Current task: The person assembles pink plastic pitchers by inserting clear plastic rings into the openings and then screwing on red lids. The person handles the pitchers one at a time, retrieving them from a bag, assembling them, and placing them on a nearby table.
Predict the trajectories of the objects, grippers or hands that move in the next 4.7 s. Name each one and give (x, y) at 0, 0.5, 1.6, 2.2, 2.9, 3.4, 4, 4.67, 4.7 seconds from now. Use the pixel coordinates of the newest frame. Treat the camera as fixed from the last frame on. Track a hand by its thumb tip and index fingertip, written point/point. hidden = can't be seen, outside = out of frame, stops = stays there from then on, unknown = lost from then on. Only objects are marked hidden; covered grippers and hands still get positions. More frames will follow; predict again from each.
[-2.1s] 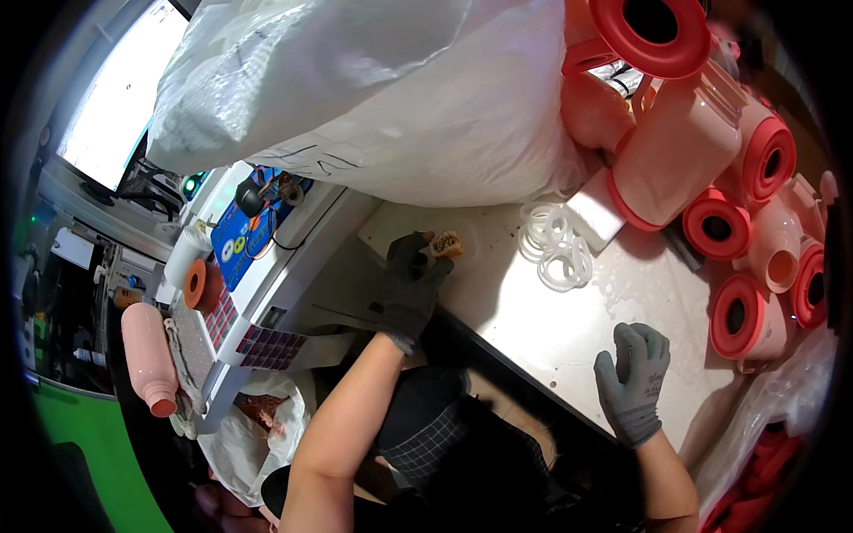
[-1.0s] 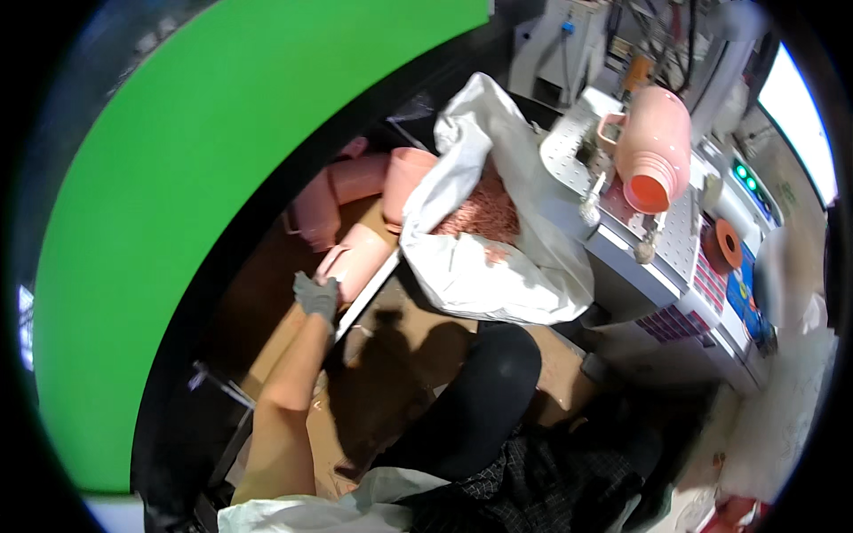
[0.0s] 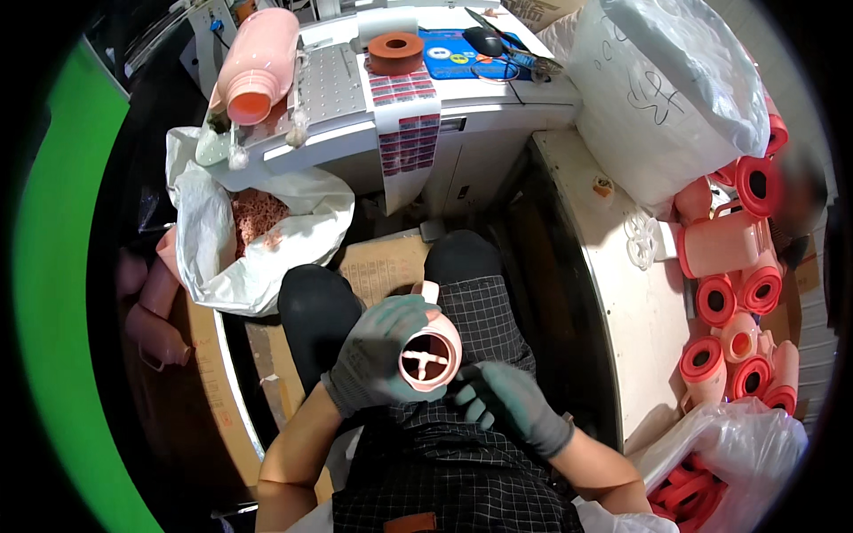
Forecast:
pink pitcher: (429, 349) (403, 325) (448, 321) (442, 306) (410, 312) (419, 307) (455, 322) (545, 242) (557, 255)
left hand: (440, 383)/(436, 315) (482, 363)/(483, 336) (421, 357)/(405, 289) (428, 351)/(422, 292) (418, 368)/(413, 343) (411, 343)/(405, 324) (441, 315)/(436, 279) (405, 167)/(381, 162) (404, 167)/(380, 161)
right hand: (485, 364)/(460, 378) (466, 381)/(477, 369) (655, 259)/(663, 265) (439, 332)/(438, 282) (428, 377)/(431, 352) (432, 369)/(431, 348) (459, 366)/(480, 342) (599, 337)/(627, 300) (584, 337)/(623, 298)

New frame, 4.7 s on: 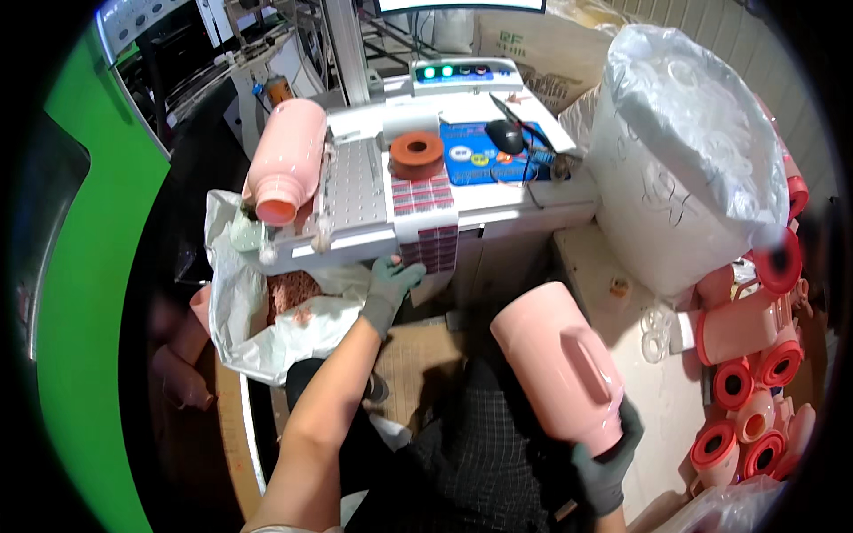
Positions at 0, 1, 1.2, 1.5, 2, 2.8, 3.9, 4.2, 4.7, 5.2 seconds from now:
pink pitcher: (288, 157) (288, 157) (288, 157) (288, 157) (264, 154) (342, 469) (440, 489) (472, 494) (463, 433) (456, 381)
pink pitcher: (561, 366) (540, 391) (536, 392) (524, 393) (508, 295) (278, 155) (288, 157) stops
red lid: hidden hidden hidden hidden hidden hidden hidden outside (624, 449) (545, 420)
red barcode sticker: hidden (502, 362) (509, 368) (493, 364) (484, 233) hidden hidden hidden hidden hidden
left hand: (424, 269)/(402, 259) (481, 363)/(489, 362) (488, 368)/(498, 372) (470, 359)/(457, 361) (280, 227)/(278, 214) (382, 477)/(364, 441) (349, 454)/(383, 412) (414, 432)/(426, 382) (369, 408)/(369, 357) (376, 355)/(376, 335)
right hand: (579, 444)/(627, 404) (521, 471)/(581, 441) (517, 471)/(569, 447) (514, 477)/(549, 450) (526, 402)/(589, 343) (292, 206)/(261, 187) (542, 426)/(574, 393) unknown

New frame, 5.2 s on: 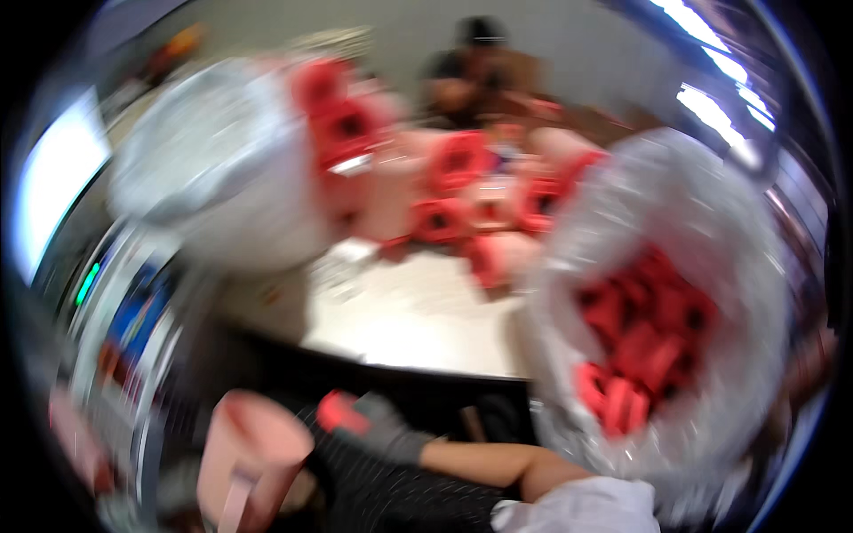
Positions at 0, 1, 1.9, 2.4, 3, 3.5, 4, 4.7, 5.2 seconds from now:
pink pitcher: (251, 460) (217, 466) hidden hidden hidden hidden hidden hidden hidden
pink pitcher: hidden hidden hidden hidden outside (321, 513) (283, 525) outside (260, 514)
red lid: (340, 413) (276, 393) hidden hidden (494, 162) stops
left hand: (224, 494)/(214, 484) (239, 523)/(203, 527) outside unknown
right hand: (341, 429)/(343, 410) (295, 404)/(280, 382) (502, 218)/(509, 203) (307, 426)/(295, 400) (270, 514)/(245, 475) (337, 511)/(314, 490) (371, 502)/(368, 493) (357, 493)/(349, 486) (198, 513)/(157, 480)

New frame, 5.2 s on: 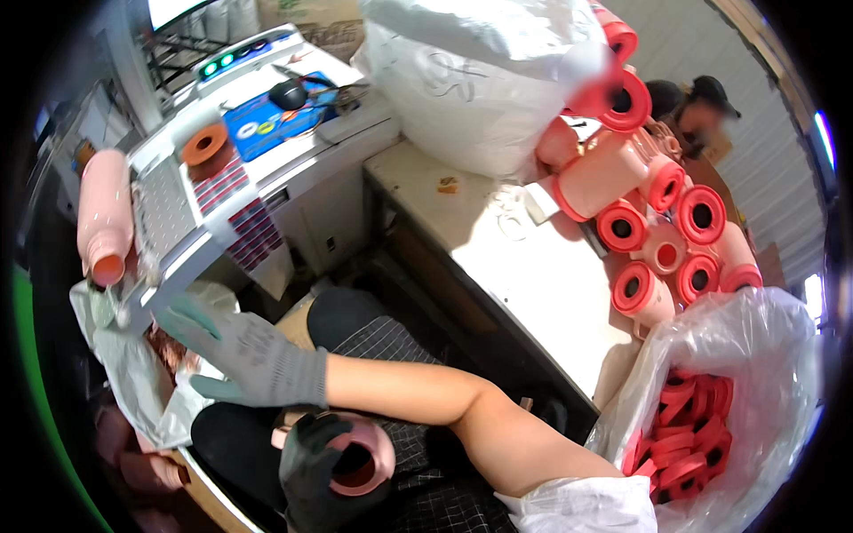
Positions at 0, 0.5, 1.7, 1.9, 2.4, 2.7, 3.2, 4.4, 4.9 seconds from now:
pink pitcher: (349, 453) (379, 422) (337, 428) (322, 424) (316, 440) (353, 431) (422, 362) (403, 308) (402, 310)
left hand: (384, 475)/(346, 437) (372, 446)/(350, 392) (328, 417)/(311, 409) (310, 416)/(295, 389) (327, 413)/(311, 399) (332, 405)/(314, 392) (290, 376)/(277, 356) (241, 260)/(231, 248) (246, 265)/(236, 255)
right hand: (212, 380)/(181, 318) (531, 226)/(538, 222) (322, 436)/(308, 402) (312, 440)/(297, 402) (341, 455)/(324, 419) (353, 451)/(357, 422) (508, 369)/(492, 343) (461, 385)/(496, 321) (458, 387)/(497, 323)

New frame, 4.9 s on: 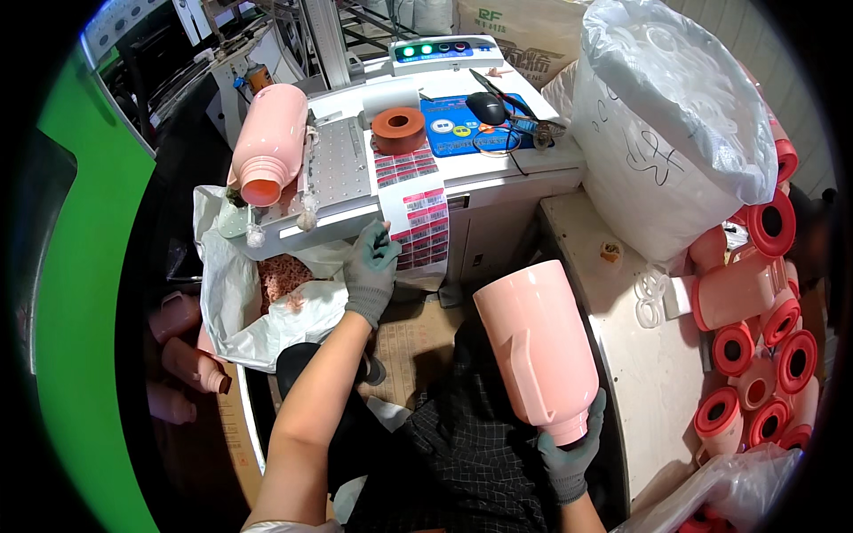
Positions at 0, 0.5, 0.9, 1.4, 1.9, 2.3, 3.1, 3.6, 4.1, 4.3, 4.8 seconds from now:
pink pitcher: (269, 143) (269, 143) (269, 143) (269, 143) (252, 161) (346, 449) (403, 455) (453, 465) (434, 392) (421, 407) (459, 417)
pink pitcher: (537, 348) (535, 349) (534, 355) (541, 349) (474, 205) (248, 142) (272, 140) stops
red lid: hidden hidden hidden hidden hidden hidden hidden outside (565, 365) (525, 394) (564, 386)
red barcode sticker: hidden hidden (496, 332) (514, 319) (428, 160) hidden hidden hidden hidden hidden hidden
left hand: (396, 246)/(390, 234) (394, 253)/(389, 244) (473, 329)/(483, 327) (406, 323)/(386, 317) (284, 236)/(280, 225) (377, 436)/(364, 424) (343, 431)/(351, 374) (380, 408)/(388, 365) (338, 379)/(341, 367) (357, 389)/(361, 388) (355, 408)/(343, 382)
right hand: (540, 434)/(599, 390) (535, 435)/(595, 393) (528, 441)/(592, 398) (549, 430)/(602, 385) (510, 318)/(575, 243) (276, 206)/(255, 153) (507, 397)/(544, 364) outside (561, 387)/(589, 343) (509, 430)/(539, 373) (559, 410)/(564, 361)

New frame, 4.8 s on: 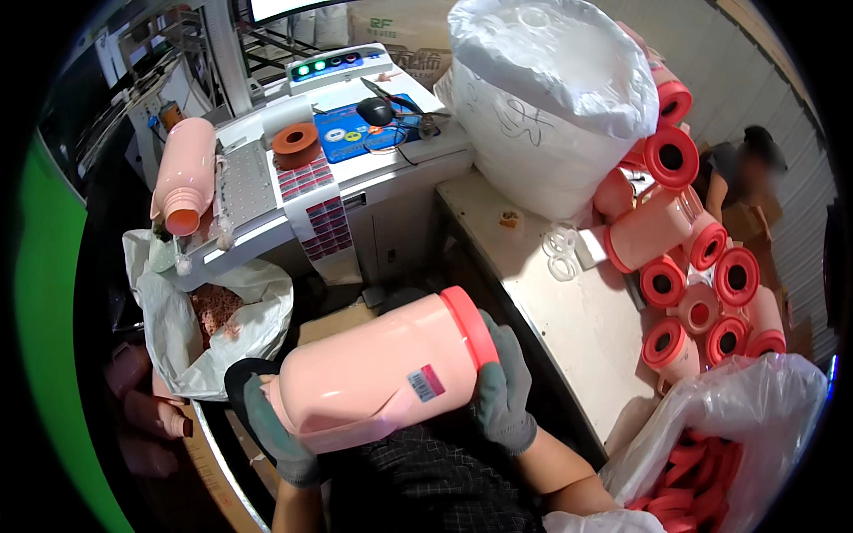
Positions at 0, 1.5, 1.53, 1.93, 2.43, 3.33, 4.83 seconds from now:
pink pitcher: (373, 373) (756, 286) stops
red lid: (471, 333) (729, 333) stops
left hand: (296, 402)/(282, 382) (412, 373)/(411, 351) (417, 363)/(415, 341) (495, 237)/(479, 212) (494, 228)/(487, 211) (595, 379)/(603, 364) (503, 249)/(500, 227)
right hand: (479, 361)/(474, 318) (708, 306)/(732, 308) (678, 309)/(705, 306) (571, 333)/(592, 316) (573, 336)/(589, 318) (575, 337)/(585, 323) (575, 339)/(584, 325)

